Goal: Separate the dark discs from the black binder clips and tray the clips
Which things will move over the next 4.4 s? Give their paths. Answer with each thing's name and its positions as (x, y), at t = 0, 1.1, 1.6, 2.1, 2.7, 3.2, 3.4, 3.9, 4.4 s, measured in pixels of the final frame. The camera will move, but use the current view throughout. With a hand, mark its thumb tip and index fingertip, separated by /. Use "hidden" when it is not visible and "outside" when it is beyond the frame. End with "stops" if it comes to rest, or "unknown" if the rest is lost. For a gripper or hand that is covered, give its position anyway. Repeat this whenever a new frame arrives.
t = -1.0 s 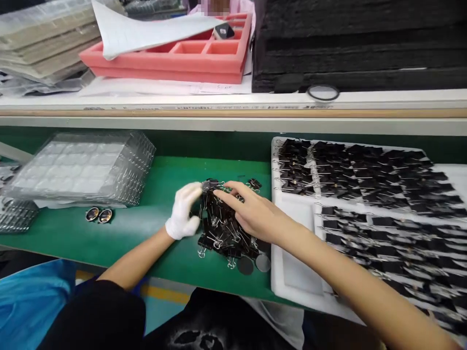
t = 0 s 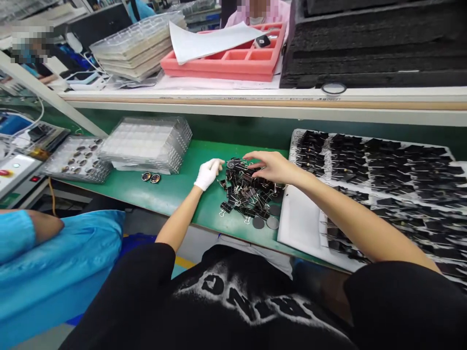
dark disc with binder clip attached: (235, 163) (234, 162) (235, 156) (233, 157) (232, 158) (228, 160) (228, 160) (227, 155) (274, 176)
black binder clip: (223, 183) (223, 183) (217, 173) (217, 163) (219, 165) (220, 165) (219, 165) (219, 159) (259, 173)
left hand: (219, 158)/(223, 165) (223, 183)/(224, 177) (216, 166)/(216, 169) (215, 130)/(217, 140) (214, 143)/(212, 146) (214, 145)/(213, 146) (214, 144)/(213, 147) (209, 138)/(215, 143) (257, 176)/(248, 175)
right hand: (252, 175)/(241, 161) (240, 157)/(242, 160) (241, 152)/(243, 155) (234, 160)/(235, 155) (233, 165)/(229, 157) (228, 166)/(225, 160) (228, 166)/(223, 160) (226, 160)/(224, 158) (274, 152)/(279, 180)

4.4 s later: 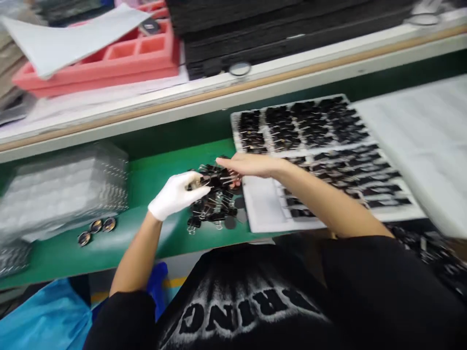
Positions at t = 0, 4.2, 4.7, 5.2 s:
left hand: (208, 185)/(201, 186) (334, 304)/(326, 285) (386, 342)/(398, 327) (351, 320)/(345, 255)

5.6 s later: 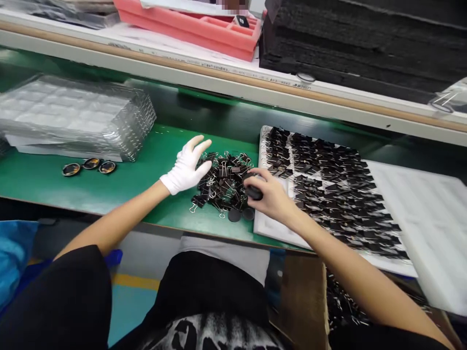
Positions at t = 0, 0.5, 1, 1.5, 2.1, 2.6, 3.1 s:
handful of dark discs: (253, 192) (238, 185) (240, 189) stops
red spring clamp: (293, 225) (249, 191) (251, 194) (246, 188) (279, 209) (291, 221) (294, 217)
left hand: (211, 161)/(208, 139) (227, 188)/(232, 157) (205, 223)/(208, 199) (203, 202)/(209, 178) (275, 228)/(297, 177) (286, 233)/(297, 209) (284, 226)/(286, 197)
right hand: (250, 195)/(242, 187) (246, 198)/(242, 178) (249, 201)/(254, 188) (254, 188)/(251, 188) (287, 191)/(271, 194) (327, 202)/(290, 200) (308, 230)/(297, 201)

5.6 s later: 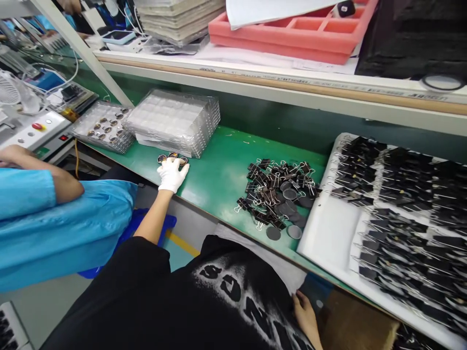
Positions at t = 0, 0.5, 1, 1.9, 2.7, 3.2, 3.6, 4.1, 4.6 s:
round metal-rimmed case: (181, 162) (227, 172) (246, 163) (315, 170) (347, 175) (348, 182) (345, 200) (356, 182) (374, 179)
dark disc: hidden hidden (290, 204) (309, 174) (317, 176) (309, 180) (305, 195) (321, 180) (346, 176)
black binder clip: hidden hidden hidden hidden (260, 161) (300, 170) (291, 192) (308, 178) (340, 178)
left hand: (188, 166)/(184, 164) (228, 178)/(226, 161) (246, 169)/(244, 147) (303, 182)/(323, 154) (264, 158)/(250, 158) (303, 162)/(287, 172) (288, 192)/(270, 183) (293, 182)/(272, 182) (279, 151)/(262, 158)

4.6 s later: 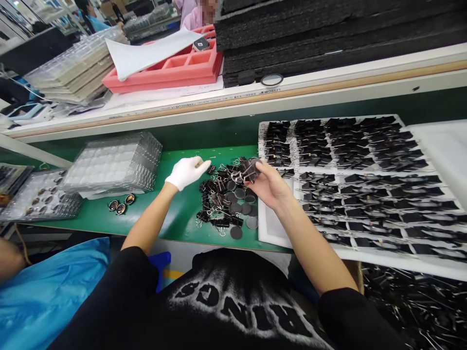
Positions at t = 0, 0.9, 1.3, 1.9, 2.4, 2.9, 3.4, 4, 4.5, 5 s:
round metal-rimmed case: (252, 171) (238, 191) (247, 190) (245, 205) (278, 183) (279, 179) (280, 181) stops
round metal-rimmed case: (130, 198) (130, 198) (130, 198) (130, 198) (130, 198) (130, 198) (130, 198) (135, 200) (194, 201) (232, 202)
dark disc: (252, 169) (238, 189) (247, 189) (245, 203) (279, 182) (279, 177) (280, 180) stops
black binder clip: (249, 172) (245, 188) (256, 189) (255, 204) (288, 182) stops
black binder clip: (211, 169) (225, 188) (228, 193) (236, 205) (270, 182) (271, 178) (274, 180) stops
left hand: (210, 163)/(202, 173) (224, 193)/(202, 196) (221, 201)/(203, 201) (229, 215)/(211, 214) (273, 188)/(260, 185) (274, 184)/(263, 178) (268, 185)/(262, 177) (142, 200)/(135, 201) (201, 201)/(192, 197) (239, 208)/(229, 197)
right hand: (252, 165)/(252, 165) (228, 199)/(228, 192) (241, 195)/(239, 193) (241, 211)/(238, 210) (284, 213)/(291, 198) (264, 223)/(260, 215) (266, 218)/(263, 210) (248, 209)/(248, 201) (244, 202)/(238, 201) (230, 202)/(240, 197)

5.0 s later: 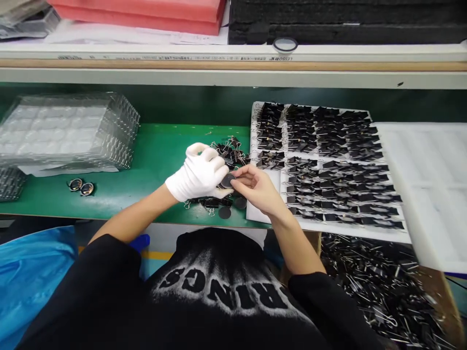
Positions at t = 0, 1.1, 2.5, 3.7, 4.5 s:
round metal-rimmed case: (226, 182) (241, 193) (248, 174) (240, 184) (247, 173)
dark disc: (228, 181) (240, 191) (248, 174) (240, 182) (247, 171)
black binder clip: hidden (231, 182) (247, 167) (250, 184) (256, 168)
black binder clip: hidden hidden (206, 154) (230, 181) (237, 175)
left hand: (232, 189)/(221, 178) (230, 180)/(211, 182) (209, 153)/(204, 161) (229, 193)/(207, 187) (230, 183)/(217, 191)
right hand: (227, 182)/(235, 177) (237, 192)/(236, 184) (247, 178)/(246, 166) (235, 197)/(233, 182) (243, 173)/(249, 169)

